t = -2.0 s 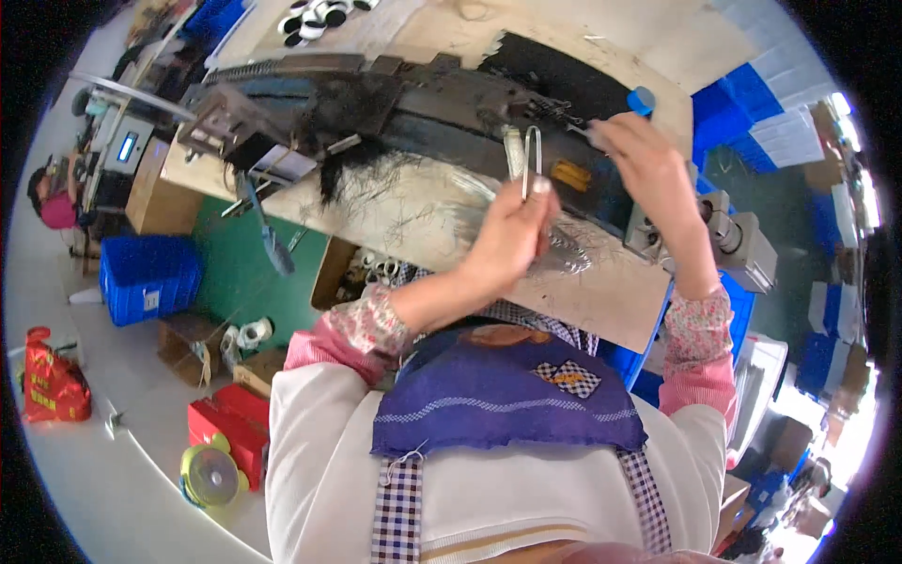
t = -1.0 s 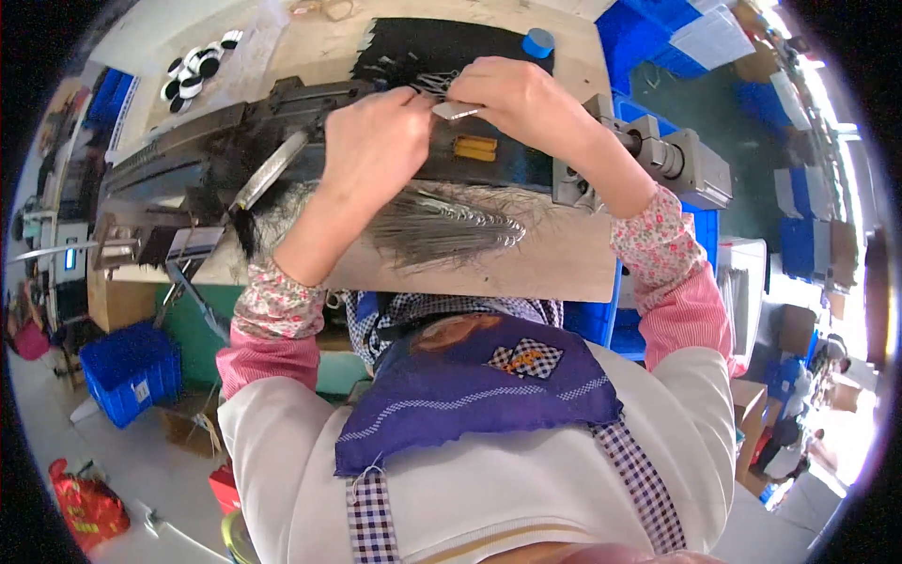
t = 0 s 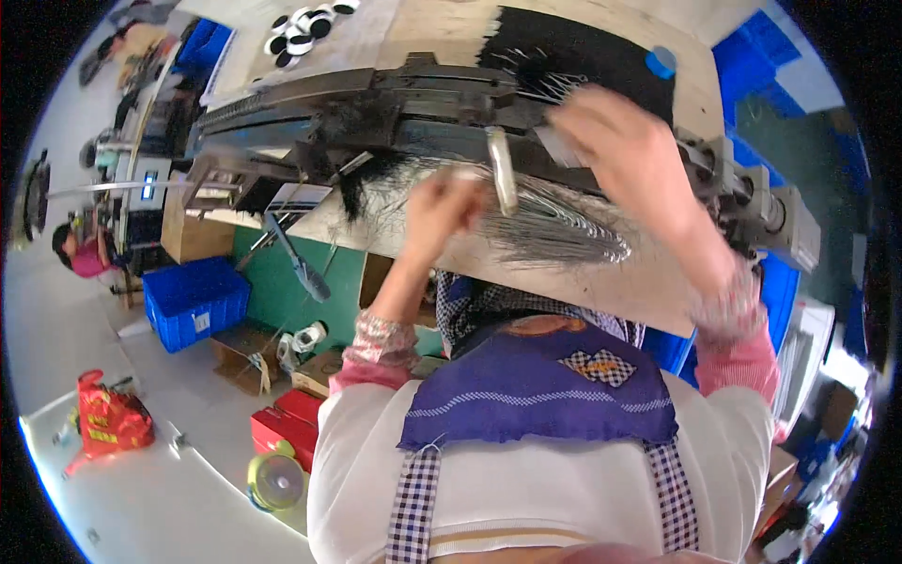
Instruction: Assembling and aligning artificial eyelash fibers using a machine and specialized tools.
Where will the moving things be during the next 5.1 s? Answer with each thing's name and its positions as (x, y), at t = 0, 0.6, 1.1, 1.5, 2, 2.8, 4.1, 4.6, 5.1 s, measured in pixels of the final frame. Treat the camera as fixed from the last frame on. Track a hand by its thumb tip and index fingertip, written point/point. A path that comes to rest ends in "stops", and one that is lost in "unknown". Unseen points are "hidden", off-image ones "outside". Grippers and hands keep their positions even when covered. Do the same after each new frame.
yellow grooved fiber holder: hidden (635, 219) (645, 99) (573, 104) (546, 97) (559, 102) (605, 163) stops
small flat metal comb: (558, 145) (637, 207) (618, 130) (592, 64) (563, 93) (568, 95) (629, 265) (714, 213) (672, 160)
blue-handled feeder lever: (310, 279) (310, 279) (310, 279) (310, 279) (310, 279) (310, 279) (310, 279) (281, 252) (318, 278)
left hand: (471, 176)/(470, 190) (496, 177)/(514, 190) (555, 102)/(573, 125) (561, 102)/(580, 129) (492, 87)/(573, 81) (496, 90)/(574, 97) (462, 250)/(480, 206) (311, 260)/(262, 256) (505, 211)/(514, 211)
right hand: (583, 133)/(565, 121) (644, 207)/(655, 202) (672, 101)/(660, 76) (588, 92)/(571, 83) (582, 123)/(564, 91) (600, 103)/(586, 89) (624, 271)/(627, 257) (733, 214)/(732, 201) (662, 137)/(653, 124)

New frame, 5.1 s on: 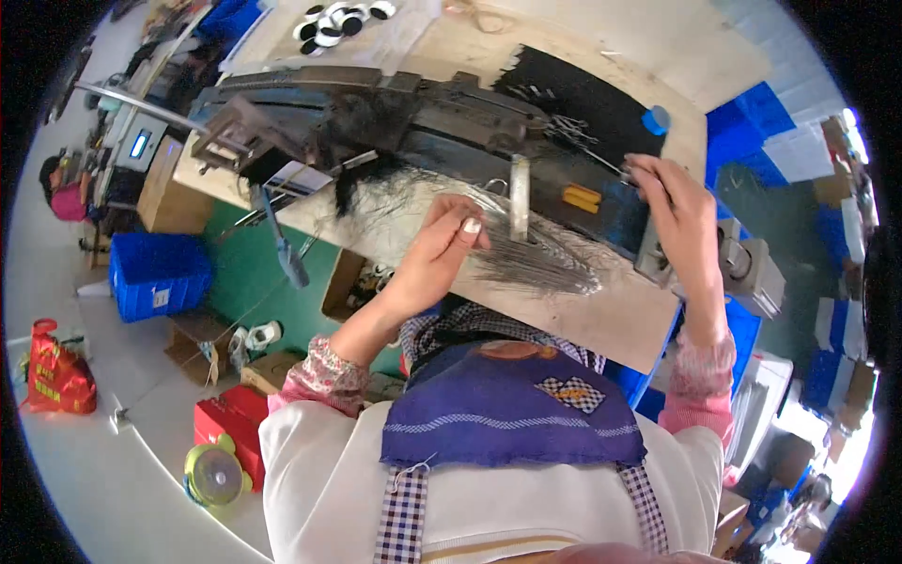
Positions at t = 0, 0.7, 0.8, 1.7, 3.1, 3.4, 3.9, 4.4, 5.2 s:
yellow grooved fiber holder: (581, 199) (581, 199) (581, 199) (581, 199) (615, 299) (594, 120) (565, 139) (546, 133) (551, 131)
small flat metal comb: (643, 199) (584, 131) (580, 130) (541, 126) hidden hidden (588, 111) (557, 126) (558, 123)
looped wire brush stem: (588, 152) (569, 121) hidden hidden hidden hidden hidden hidden hidden
looped wire brush stem: (490, 192) (550, 221) (559, 225) (527, 125) (563, 142) stops
small tuft of black fibers: (567, 141) (552, 112) hidden hidden hidden hidden hidden hidden hidden
left hand: (485, 227)/(492, 229) (438, 217)/(457, 216) (542, 233)/(546, 231) (447, 134)/(493, 166) (595, 163)/(595, 185) (556, 138)/(565, 159) (551, 127)/(588, 149) (490, 125)/(564, 132) (497, 109)/(565, 124)
right hand: (638, 175)/(630, 164) (608, 151)/(602, 139) (598, 120)/(595, 113) (535, 133)/(539, 120) (624, 281)/(631, 276) (611, 134)/(599, 114) (576, 131)/(562, 125) (585, 151)/(562, 125) (575, 126)/(567, 116)

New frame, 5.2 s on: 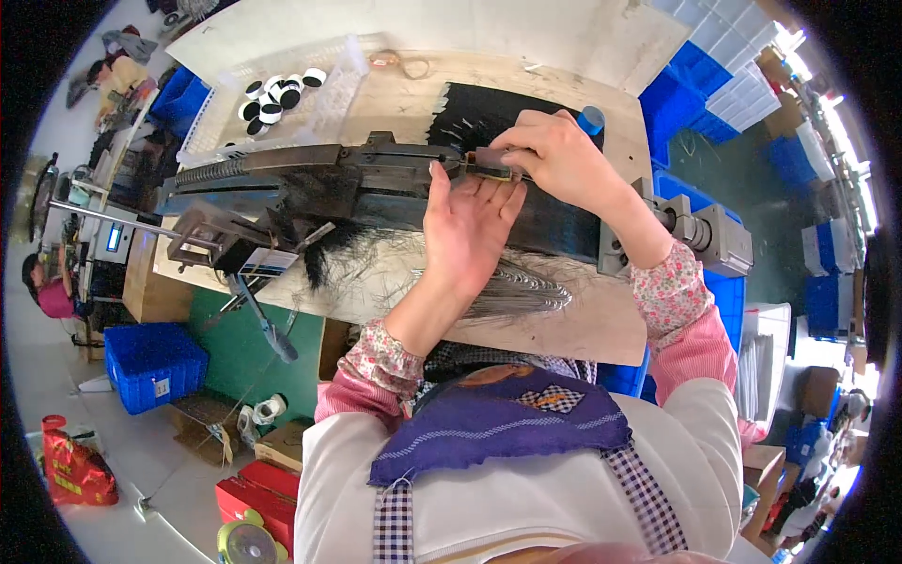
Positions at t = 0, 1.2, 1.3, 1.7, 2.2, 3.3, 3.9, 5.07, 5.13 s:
yellow grooved fiber holder: (488, 166) (506, 183) (526, 200) (542, 216) stops
small flat metal comb: (492, 158) (519, 272) (542, 312) (561, 309) (604, 258) (525, 201) hidden (471, 159) (470, 164)
silver clamp lever: (457, 229) (457, 229) (457, 229) (457, 229) (457, 229) (457, 229) (457, 229) (370, 204) (377, 205)
blue-handled feeder lever: (280, 344) (280, 344) (280, 344) (280, 344) (248, 292) (284, 340) stops
looped wire brush stem: (489, 166) (489, 166) (489, 166) (489, 166) (489, 166) (507, 173) hidden hidden hidden
looped wire brush stem: hidden hidden hidden hidden hidden (317, 196) (546, 194) (460, 158) (460, 161)
left hand: (432, 160)/(499, 156) (479, 181)/(502, 181) (506, 197)/(520, 197) (365, 302)/(348, 262) (296, 304)/(245, 289) (332, 227)/(349, 226) (529, 204)/(524, 214) (360, 171)/(398, 173) (370, 174)/(415, 175)
right hand: (509, 157)/(499, 149) (539, 275)/(534, 252) (552, 311)/(548, 296) (555, 319)/(557, 306) (607, 259)/(609, 249) (547, 201)/(541, 189) (552, 174)/(552, 161) (469, 170)/(467, 163) (471, 171)/(468, 164)

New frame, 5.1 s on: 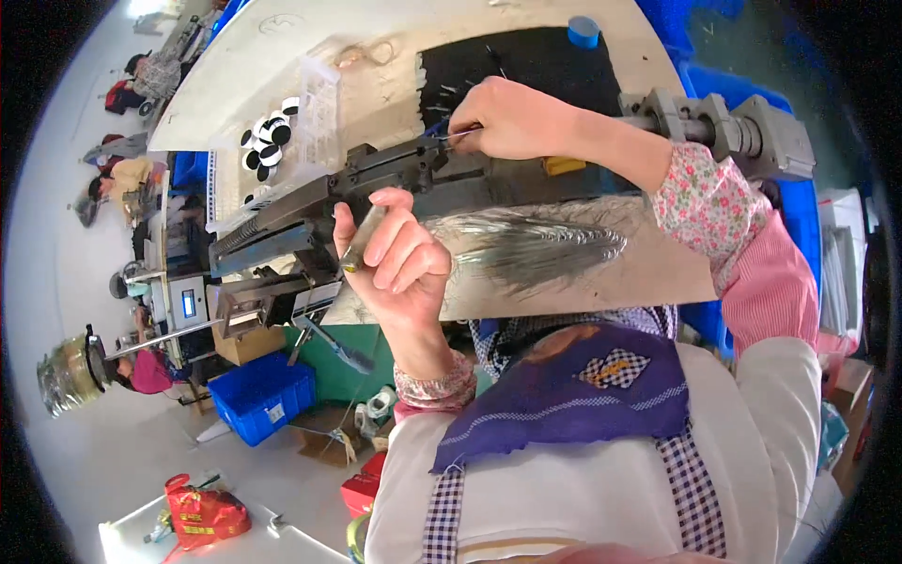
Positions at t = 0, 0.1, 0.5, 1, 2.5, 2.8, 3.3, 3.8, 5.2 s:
yellow grooved fiber holder: (564, 165) (564, 165) (565, 179) (567, 194) (483, 139) (469, 142) (473, 144) (476, 143) (470, 147)
small flat metal comb: (462, 134) (464, 139) (507, 199) hidden hidden hidden (471, 133) (482, 116) (480, 136)
silver clamp lever: (364, 237) (369, 236) (470, 222) stops
looped wire brush stem: (451, 137) (452, 140) (510, 133) stops
small tuft of black fibers: hidden hidden hidden (350, 267) (481, 146) (477, 146) (470, 146) (474, 146) (466, 152)
left hand: (343, 207)/(376, 196) (352, 207)/(393, 192) (441, 243)/(448, 249) (349, 268)/(366, 267) (440, 145)/(515, 119) (427, 161)/(502, 127) (422, 160)/(486, 131) (418, 164)/(488, 132) (419, 172)/(474, 147)
right hand: (464, 147)/(461, 138) (467, 146)/(463, 139) (521, 188)/(494, 179) (579, 184)/(582, 170) (500, 95)/(488, 85) (512, 167)/(468, 155) (493, 131)/(482, 126) (510, 109)/(498, 98) (515, 151)/(508, 130)

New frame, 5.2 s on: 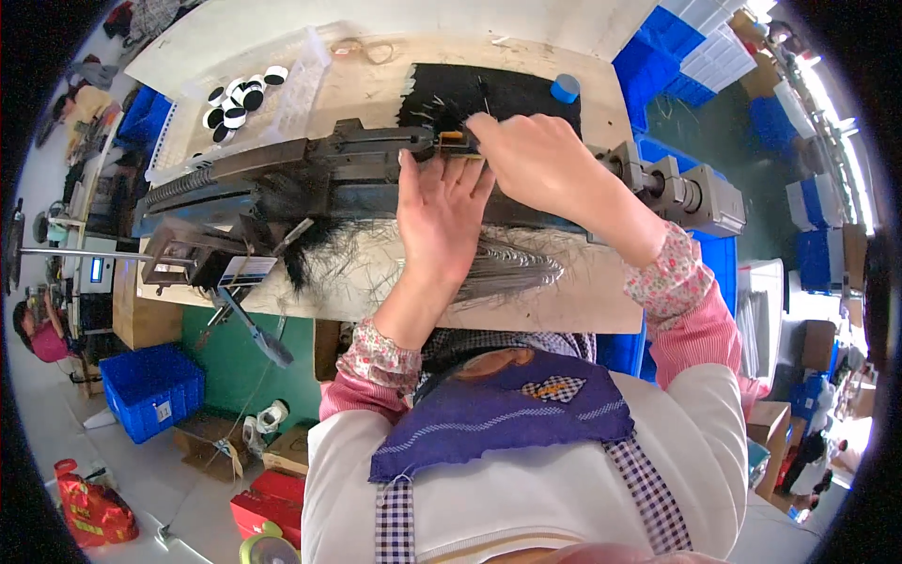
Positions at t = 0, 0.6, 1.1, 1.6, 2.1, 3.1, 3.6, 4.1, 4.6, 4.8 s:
yellow grooved fiber holder: (458, 144) (485, 158) (553, 164) (553, 164) (553, 164) (553, 164) hidden hidden hidden hidden
small flat metal comb: (469, 137) (527, 234) (551, 290) (602, 236) hidden hidden (458, 137) (443, 157) (524, 168) (524, 173)
silver clamp lever: (441, 212) (441, 212) (441, 212) (441, 212) (441, 212) (441, 212) (441, 212) (423, 209) (435, 210) (435, 210)
blue-handled feeder lever: (272, 347) (272, 347) (272, 347) (247, 338) (269, 347) stops
looped wire brush stem: hidden hidden hidden (575, 248) (415, 215) (526, 165) (446, 140) (465, 141) (483, 144) (483, 144)
small tuft of black fibers: (454, 147) (475, 146) (475, 146) (475, 146) (475, 146) hidden hidden hidden hidden hidden
left hand: (400, 155)/(457, 147) (455, 155)/(471, 151) (371, 291)/(345, 254) (263, 332)/(218, 334) (426, 241)/(435, 249) (524, 169)/(522, 179) (412, 208)/(427, 202) (447, 222)/(437, 216) (284, 234)/(307, 234) (282, 237)/(300, 236)
right hand: (496, 158)/(496, 138) (541, 238)/(531, 220) (556, 295)/(551, 283) (612, 228)/(614, 221) (564, 150)/(560, 140) (534, 151)/(535, 135) (452, 145)/(444, 130) (466, 158)/(442, 136) (534, 172)/(535, 156) (519, 179)/(536, 168)

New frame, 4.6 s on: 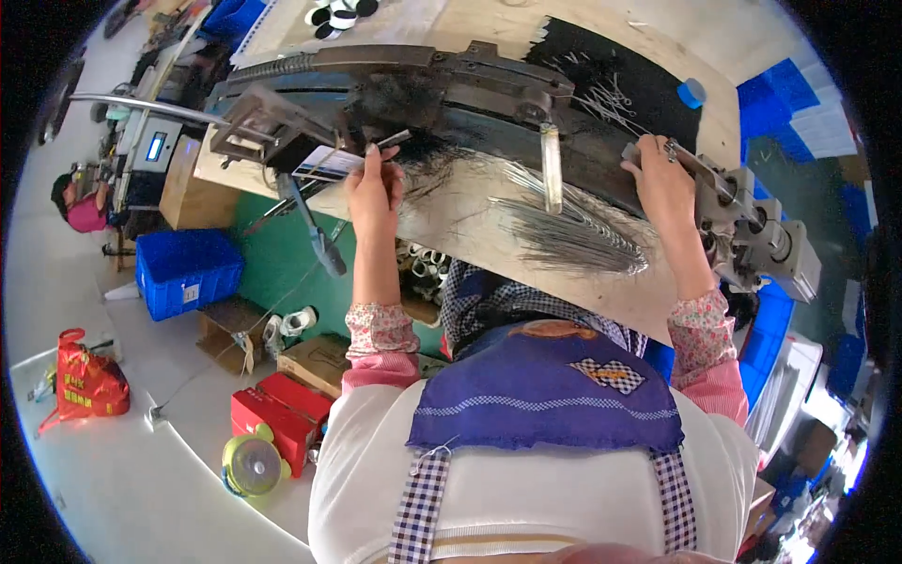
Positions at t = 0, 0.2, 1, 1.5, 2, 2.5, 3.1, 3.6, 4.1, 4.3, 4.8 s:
yellow grooved fiber holder: hidden hidden (666, 136) (602, 111) (587, 110) (592, 109) (589, 105) (584, 113) (624, 172) stops
small flat metal comb: (631, 154) (631, 159) (631, 115) (629, 80) (606, 85) (596, 100) (606, 90) (614, 199) (611, 273) (644, 270) (673, 209)
blue-handled feeder lever: (327, 252) (327, 252) (327, 252) (327, 252) (327, 252) (327, 252) (327, 252) (327, 252) (327, 252) (280, 236) (330, 248)
small tuft of black fibers: (378, 145) (372, 145) (590, 108) (594, 97) (593, 102) (593, 107) (591, 105) (594, 101) (606, 112) stops
left hand: (370, 145)/(394, 151) (368, 148)/(387, 152) (589, 113)/(598, 134) (589, 110)/(611, 137) (536, 92)/(606, 109) (535, 92)/(602, 107) (514, 91)/(592, 109) (563, 93)/(599, 112) (533, 245)/(560, 206) (291, 235)/(245, 219) (580, 238)/(564, 168)
right hand: (640, 161)/(645, 147) (624, 163)/(643, 158) (691, 141)/(686, 130) (618, 100)/(598, 84) (625, 119)/(613, 83) (623, 116)/(610, 100) (628, 116)/(634, 105) (615, 138)/(616, 113) (626, 280)/(627, 264) (638, 285)/(643, 260) (694, 198)/(693, 189)

